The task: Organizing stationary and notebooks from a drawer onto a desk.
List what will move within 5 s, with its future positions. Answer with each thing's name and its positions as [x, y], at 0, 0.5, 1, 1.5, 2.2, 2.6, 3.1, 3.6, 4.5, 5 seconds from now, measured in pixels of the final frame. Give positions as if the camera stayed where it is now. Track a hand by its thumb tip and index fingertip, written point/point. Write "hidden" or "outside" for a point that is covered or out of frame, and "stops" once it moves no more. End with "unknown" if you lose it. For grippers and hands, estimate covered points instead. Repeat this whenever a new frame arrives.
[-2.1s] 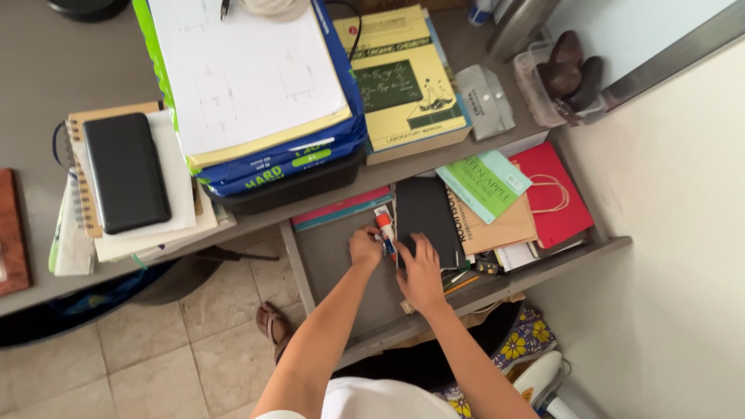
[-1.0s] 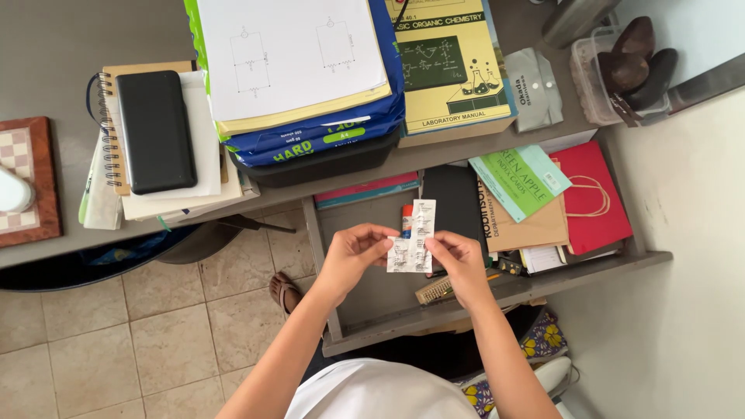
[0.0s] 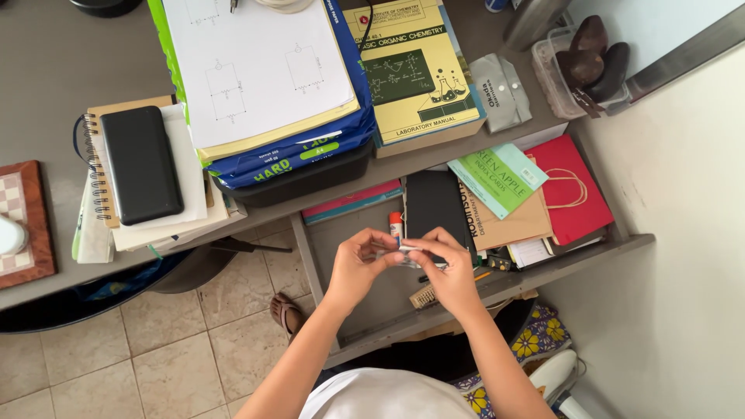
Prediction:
white foil medicine strip: [410, 251] [422, 246] [418, 257] [427, 249] [412, 249] [411, 236] [413, 236] [413, 238] [410, 263] outside
left hand: [401, 258]/[395, 244] [421, 287]/[431, 261] [395, 285]/[402, 273] [396, 269]/[396, 263] [403, 251]/[399, 248] [402, 243]/[399, 237] [404, 243]/[403, 239] [403, 245]/[401, 240] [389, 268]/[390, 267] outside
right hand: [410, 257]/[405, 241] [428, 237]/[417, 229] [448, 231]/[423, 230] [437, 244]/[433, 213] [418, 232]/[411, 212] [440, 230]/[438, 198] [442, 230]/[441, 198] [438, 233]/[441, 198] [430, 276]/[444, 244] outside

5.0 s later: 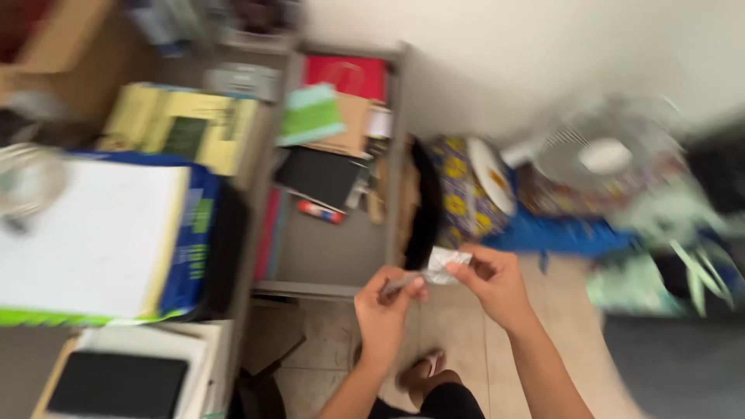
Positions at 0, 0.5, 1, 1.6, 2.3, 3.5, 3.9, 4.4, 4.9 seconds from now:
white foil medicine strip: [435, 270] outside outside outside hidden hidden hidden hidden hidden
left hand: [420, 280]/[418, 280] outside outside outside unknown
right hand: [451, 267]/[448, 263] outside outside outside unknown

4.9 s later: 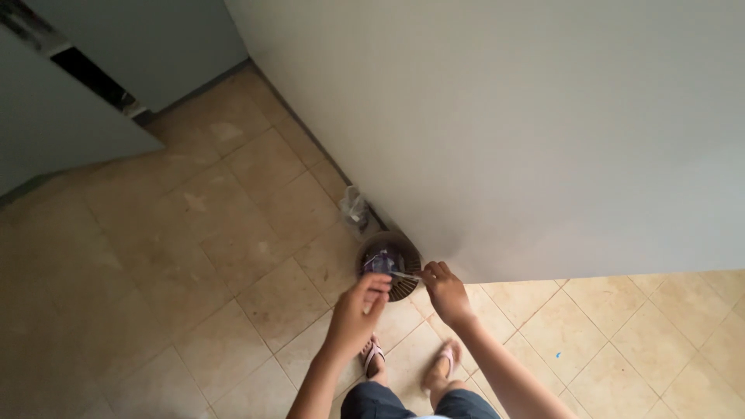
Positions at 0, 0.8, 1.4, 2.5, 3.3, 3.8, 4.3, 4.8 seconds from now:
left hand: [386, 296]/[388, 281] [658, 411]/[658, 402] outside outside outside outside outside outside
right hand: [427, 283]/[417, 273] outside outside outside outside outside outside outside

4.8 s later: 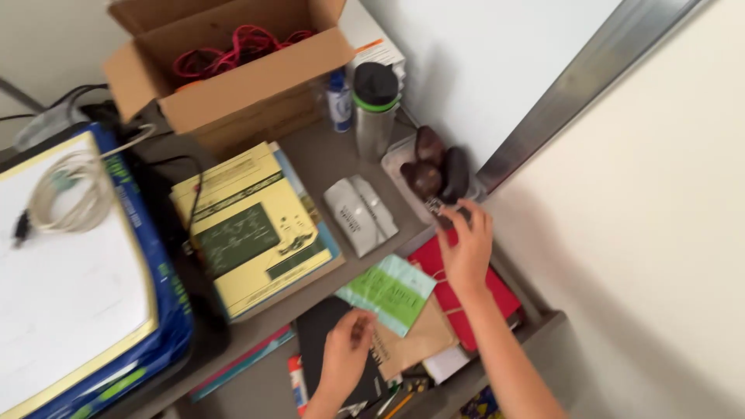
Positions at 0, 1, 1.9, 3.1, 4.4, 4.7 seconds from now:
slim dark brown stick sachet: [440, 211] [453, 231] [474, 253] [460, 258] [435, 211] [435, 211]
Green Apple index card pack: [388, 292] [388, 292] [388, 292] [388, 292] [381, 304] [374, 325]
small brown paper bag: [413, 341] [413, 341] [413, 341] [413, 341] [404, 358] [408, 378]
left hand: [371, 326]/[372, 319] [432, 231]/[419, 208] [453, 252]/[444, 233] [433, 250]/[423, 230] [339, 385]/[315, 361] [335, 384]/[307, 362]
right hand: [440, 231]/[445, 211] [484, 233]/[483, 231] [502, 258]/[502, 256] [494, 264]/[499, 259] [412, 297]/[417, 275] [410, 321]/[418, 312]

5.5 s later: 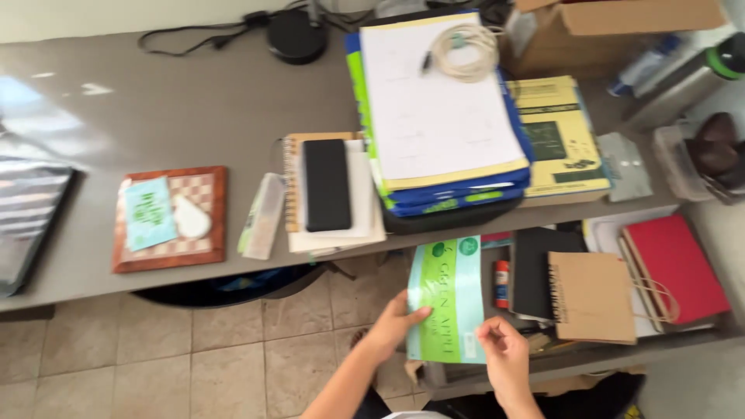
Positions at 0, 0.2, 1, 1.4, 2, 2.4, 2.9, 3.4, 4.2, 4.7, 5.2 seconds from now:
Green Apple index card pack: [447, 299] [390, 316] [319, 181] stops
small brown paper bag: [591, 297] [591, 297] [591, 297] [589, 292] [556, 280] [569, 286] [334, 149] [253, 123] stops
left hand: [431, 309]/[426, 291] [373, 336]/[379, 317] [364, 243]/[370, 220] [481, 308]/[489, 292] [518, 297]/[498, 287] [530, 319]/[524, 289] [325, 203]/[310, 185] [268, 158]/[278, 156] [446, 289]/[461, 277] [483, 301]/[483, 290] [500, 308]/[483, 287]
right hand: [478, 331]/[480, 337] [431, 343]/[435, 346] [420, 282]/[415, 259] [578, 315]/[600, 298] [562, 307]/[572, 294] [589, 310]/[594, 303] [400, 244]/[409, 209] [322, 234]/[312, 204] [457, 298]/[459, 277] [560, 386]/[546, 389] outside

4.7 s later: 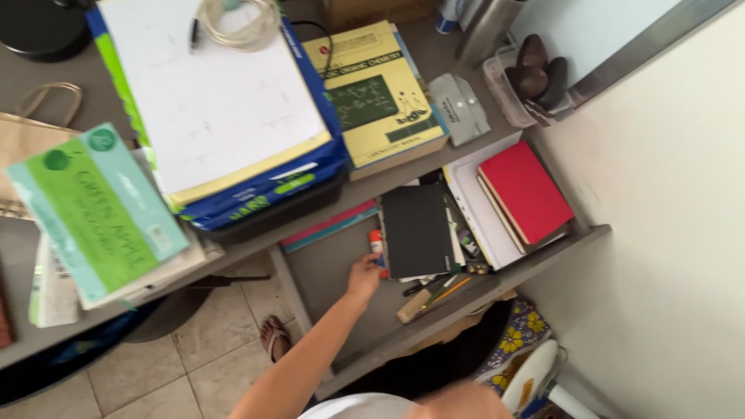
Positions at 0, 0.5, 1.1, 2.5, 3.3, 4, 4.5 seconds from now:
black notebook with papers: [416, 230] [412, 227] [414, 226] [400, 263] outside outside outside
left hand: [379, 268]/[378, 256] [394, 270]/[377, 254] [407, 257]/[381, 247] [368, 301]/[361, 276] outside outside [72, 207]/[61, 189]
right hand: [409, 355]/[402, 360] [518, 372]/[494, 378] [438, 247]/[454, 235] [443, 315]/[438, 277] [91, 202]/[111, 180] [94, 187]/[95, 161] [193, 190]/[191, 184]

